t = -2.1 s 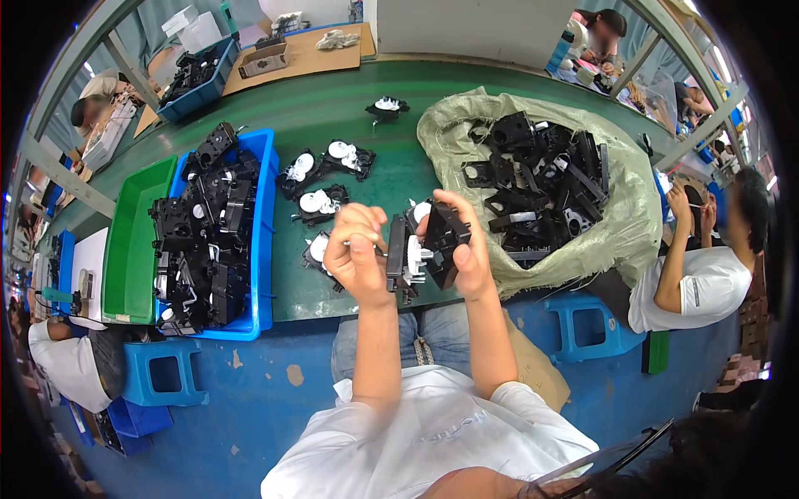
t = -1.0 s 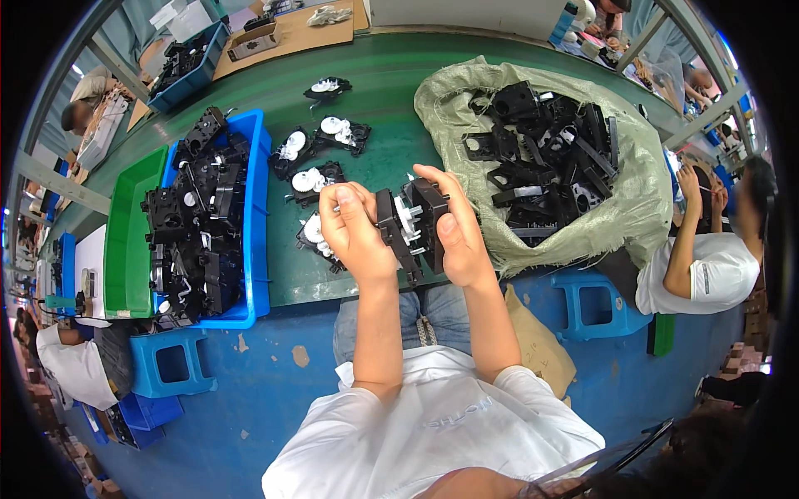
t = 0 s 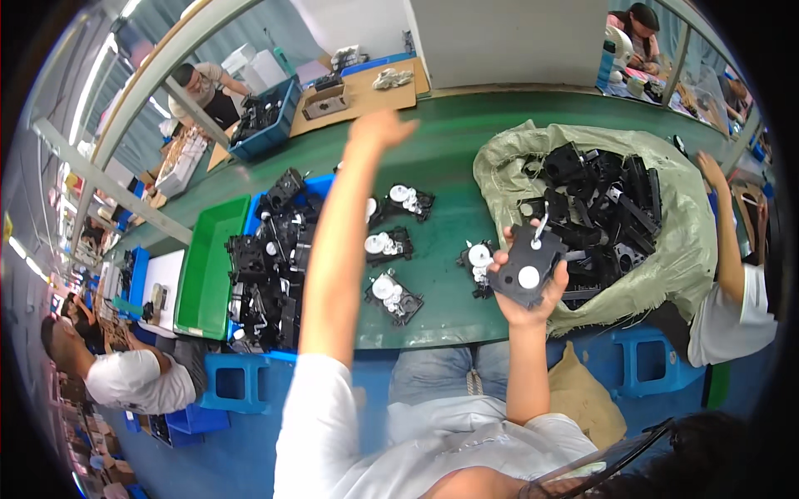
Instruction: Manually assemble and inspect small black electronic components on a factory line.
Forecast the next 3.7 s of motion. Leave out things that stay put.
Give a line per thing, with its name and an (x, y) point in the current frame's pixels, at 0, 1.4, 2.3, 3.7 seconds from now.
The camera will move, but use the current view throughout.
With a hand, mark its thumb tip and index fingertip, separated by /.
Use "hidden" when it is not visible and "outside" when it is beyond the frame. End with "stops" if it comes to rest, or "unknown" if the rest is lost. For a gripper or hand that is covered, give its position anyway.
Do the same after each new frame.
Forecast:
black gearbox base with white gears and metal crank: (528, 269) (516, 252) (501, 299) (258, 213)
black plastic gearbox cover: hidden (527, 260) (510, 289) (260, 210)
left hand: (419, 136)/(406, 138) (512, 303)/(518, 239) (489, 321)/(490, 283) (248, 219)/(253, 203)
right hand: (564, 269)/(527, 223) (538, 248)/(537, 215) (540, 264)/(515, 267) (512, 267)/(503, 261)

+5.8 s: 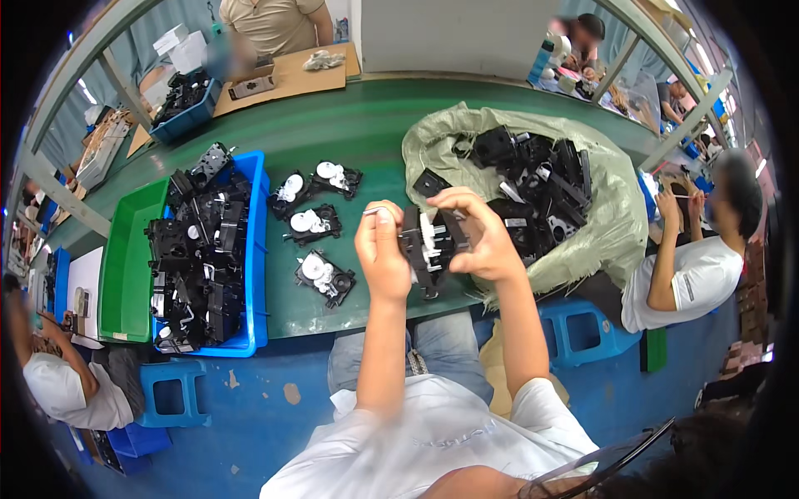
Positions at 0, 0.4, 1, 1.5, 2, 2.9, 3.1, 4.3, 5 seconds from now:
black gearbox base with white gears and metal crank: (418, 247) (406, 252) (412, 249) (418, 246) (418, 235) (325, 214) (251, 130) hidden hidden
black plastic gearbox cover: (452, 243) (433, 242) (432, 245) (432, 246) (435, 234) (336, 218) (258, 136) hidden hidden
black gearbox base with white gears and metal crank: hidden hidden hidden hidden hidden (400, 123) (400, 123) (345, 143) (342, 134)
left hand: (382, 213)/(397, 219) (371, 217)/(387, 227) (378, 217)/(393, 228) (394, 214)/(406, 219) (441, 257)/(407, 202) (335, 241)/(317, 212) (243, 163)/(239, 141) (359, 127)/(357, 123) (339, 109)/(333, 107)
right hand: (439, 259)/(435, 201) (450, 216)/(420, 200) (445, 217)/(419, 200) (440, 216)/(419, 201) (454, 219)/(437, 192) (358, 165)/(332, 180) (365, 171)/(341, 171) (484, 267)/(474, 263) (609, 398)/(592, 400)

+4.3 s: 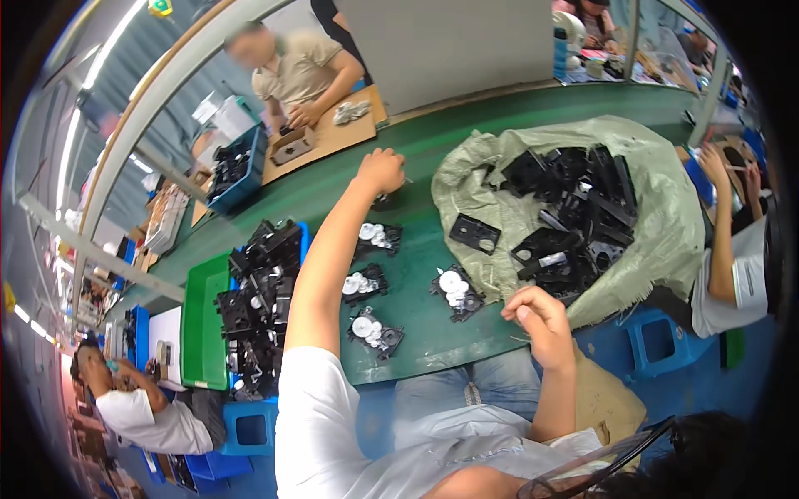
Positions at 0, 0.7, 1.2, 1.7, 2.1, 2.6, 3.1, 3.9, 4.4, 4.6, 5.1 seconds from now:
black gearbox base with white gears and metal crank: (385, 193) (378, 186) (400, 144) (409, 190) (445, 324) (464, 328) (413, 340) (409, 326) (406, 335) (400, 339) (407, 338)
black plastic gearbox cover: (474, 233) (474, 233) (474, 233) (474, 233) (474, 233) (474, 233) (474, 233) (480, 217) (491, 283) (465, 301) (431, 323)
left hand: (396, 173)/(395, 168) (373, 159)/(367, 158) (384, 121)/(377, 132) (408, 173)/(393, 180) (427, 305)/(407, 302) (424, 321)/(420, 314) (351, 318)/(375, 313) (348, 309)/(367, 309) (340, 316)/(363, 315) (335, 317)/(361, 314) (343, 315)/(372, 314)
right hand: (517, 315)/(507, 312) (584, 488)/(580, 479) outside (603, 483)/(581, 492) (478, 481)/(456, 494) (401, 483)/(322, 498) (398, 454)/(381, 457) (496, 229)/(481, 207) (500, 288)/(470, 251) (481, 297)/(461, 265) (437, 328)/(424, 295)

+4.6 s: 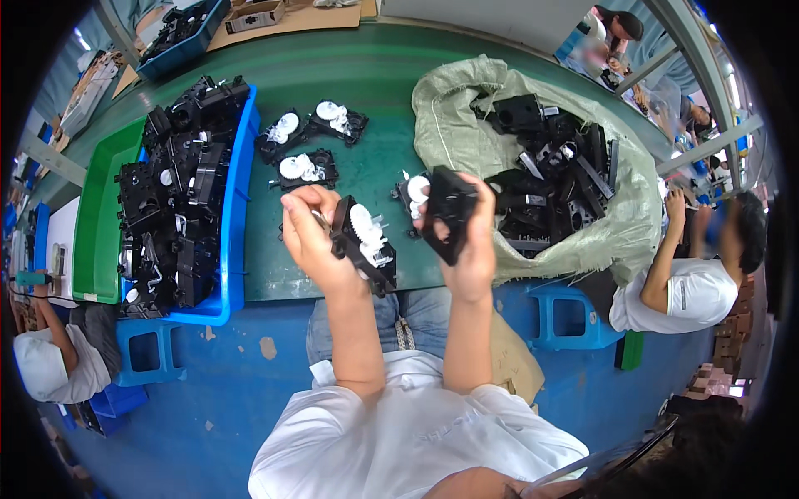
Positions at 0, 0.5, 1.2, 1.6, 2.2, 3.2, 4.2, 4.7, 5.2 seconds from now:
black gearbox base with white gears and metal crank: (363, 245) (374, 244) (390, 239) (394, 228) (452, 220) (488, 225) (198, 280) hidden hidden
black plastic gearbox cover: (448, 215) (404, 232) (408, 226) (412, 224) (465, 233) (499, 236) (205, 282) hidden hidden
left hand: (281, 201)/(317, 203) (295, 199)/(332, 205) (328, 194)/(362, 211) (357, 201)/(360, 170) (460, 249)/(445, 180) (457, 256)/(461, 217) (216, 297)/(186, 291) (227, 321)/(191, 310) (385, 94)/(373, 98)
right hand: (480, 212)/(452, 173) (422, 237)/(403, 194) (424, 234)/(407, 197) (420, 236)/(418, 193) (515, 203)/(488, 170) (528, 200)/(505, 198) (435, 193)/(416, 192) (489, 201)/(475, 193) (512, 211)/(503, 199)

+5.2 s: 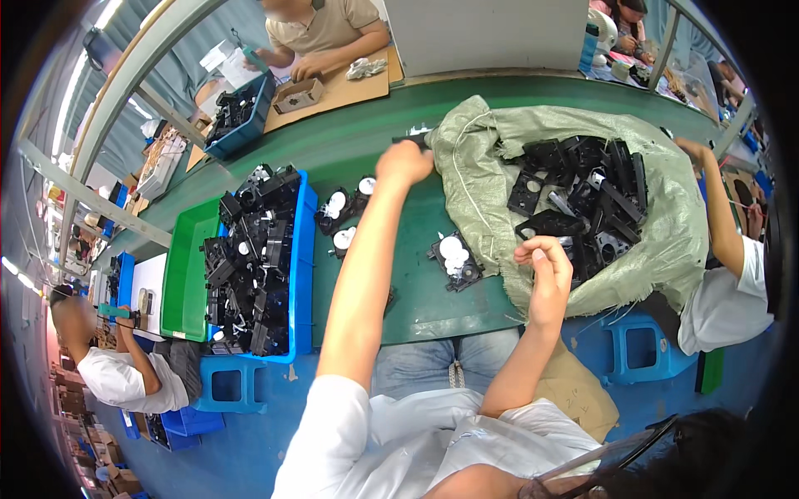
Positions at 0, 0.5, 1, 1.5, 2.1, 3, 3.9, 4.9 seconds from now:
black gearbox base with white gears and metal crank: (415, 137) (415, 137) (415, 137) (374, 137) (342, 152) (369, 322) (418, 304) (426, 302)
black plastic gearbox cover: (526, 193) (526, 193) (526, 193) (526, 193) (524, 204) (504, 215) (451, 288) (449, 289)
left hand: (418, 163)/(411, 168) (456, 163)/(451, 166) (407, 156)/(404, 160) (383, 126)/(383, 127) (372, 67)/(369, 68) (337, 278)/(349, 273) (362, 277)/(381, 276) (376, 270)/(394, 271)
right hand: (533, 257)/(523, 248) (529, 259)/(521, 250) (546, 269)/(539, 259) (559, 252)/(553, 247) (523, 196)/(526, 187) (507, 220)/(501, 192) (456, 287)/(455, 230) (449, 287)/(440, 242)

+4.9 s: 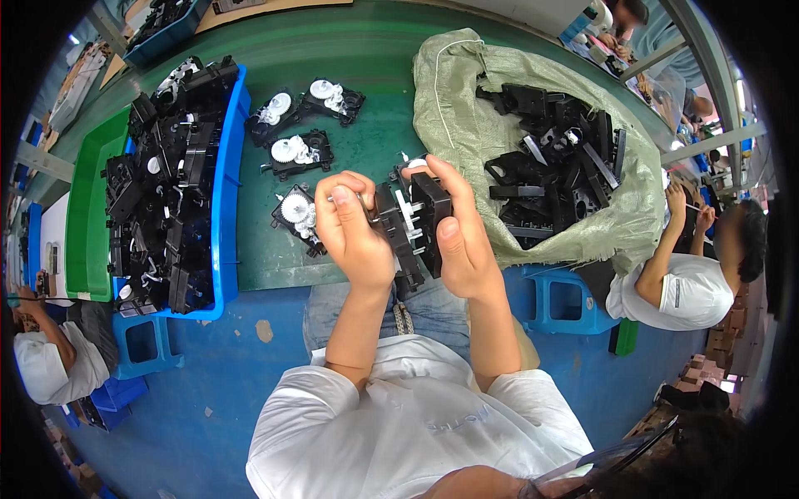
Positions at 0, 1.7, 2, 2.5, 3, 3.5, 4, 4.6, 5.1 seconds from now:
black gearbox base with white gears and metal crank: (401, 235) (435, 201) (440, 195) (445, 215) (199, 191) hidden hidden hidden hidden
black plastic gearbox cover: (431, 221) (455, 200) (450, 206) (452, 224) (201, 196) hidden hidden hidden hidden
black gearbox base with white gears and metal crank: hidden hidden hidden hidden hidden (413, 41) (375, 44) (464, 69) (447, 175)
black plastic gearbox cover: hidden hidden hidden hidden hidden hidden (544, 104) (504, 100) (573, 106)
left hand: (338, 188)/(361, 191) (444, 212)/(426, 166) (450, 230)/(420, 158) (446, 242)/(422, 180) (224, 208)/(173, 180) (246, 78)/(230, 71) (338, 56)/(332, 58) (414, 85)/(398, 84) (410, 186)/(408, 182)
right hand: (443, 218)/(427, 161) (473, 196)/(461, 149) (483, 205)/(475, 147) (497, 217)/(477, 177) (438, 192)/(410, 182) (470, 194)/(454, 185) (581, 254)/(578, 243) (524, 98)/(521, 86) (579, 119)/(575, 94)

